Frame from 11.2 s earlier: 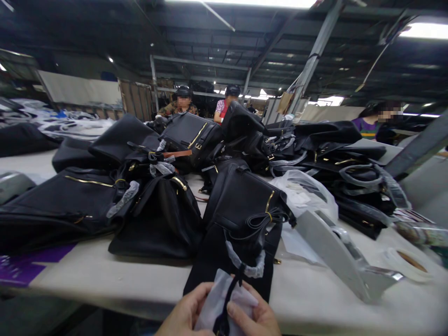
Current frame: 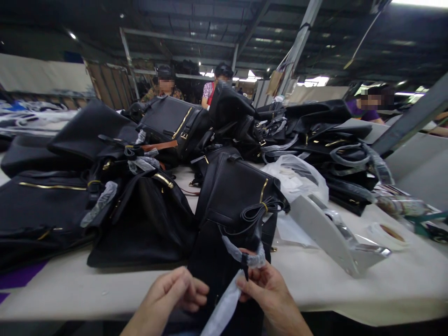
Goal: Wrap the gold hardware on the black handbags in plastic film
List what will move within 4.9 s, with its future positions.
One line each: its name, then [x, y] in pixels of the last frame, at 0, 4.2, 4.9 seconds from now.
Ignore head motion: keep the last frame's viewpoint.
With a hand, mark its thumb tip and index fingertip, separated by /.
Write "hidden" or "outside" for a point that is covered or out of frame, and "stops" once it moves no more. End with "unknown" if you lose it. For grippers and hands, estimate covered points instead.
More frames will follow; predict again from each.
translucent white plastic film piece: [225, 306] hidden [250, 283]
right hand: [236, 276]/[237, 252] [394, 239]/[386, 247] [377, 292]/[378, 303]

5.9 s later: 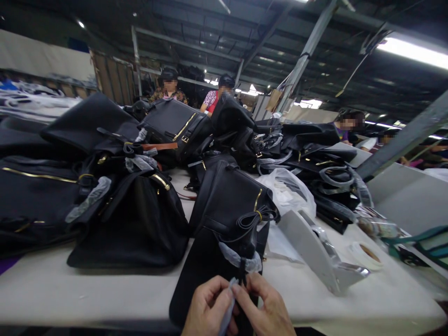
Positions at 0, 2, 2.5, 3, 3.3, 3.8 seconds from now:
translucent white plastic film piece: [228, 306] [224, 315] [227, 315] [220, 312] [216, 325] outside
left hand: [235, 287]/[235, 304] [220, 285]/[221, 294] [226, 304]/[227, 316] [228, 304]/[230, 311] [231, 311]/[218, 305] [224, 296]/[216, 302]

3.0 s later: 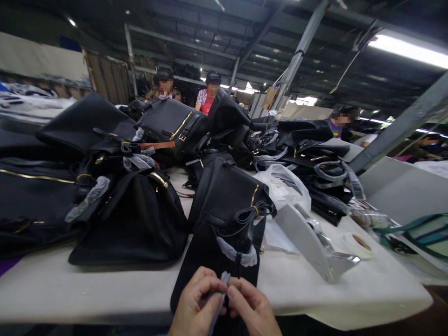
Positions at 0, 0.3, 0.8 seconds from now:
translucent white plastic film piece: [219, 301] [215, 313] [204, 328]
left hand: [226, 293]/[228, 299] [229, 299]/[217, 294] [223, 285]/[215, 292]
right hand: [232, 286]/[221, 292] [227, 292]/[221, 295] [222, 284]/[223, 288]

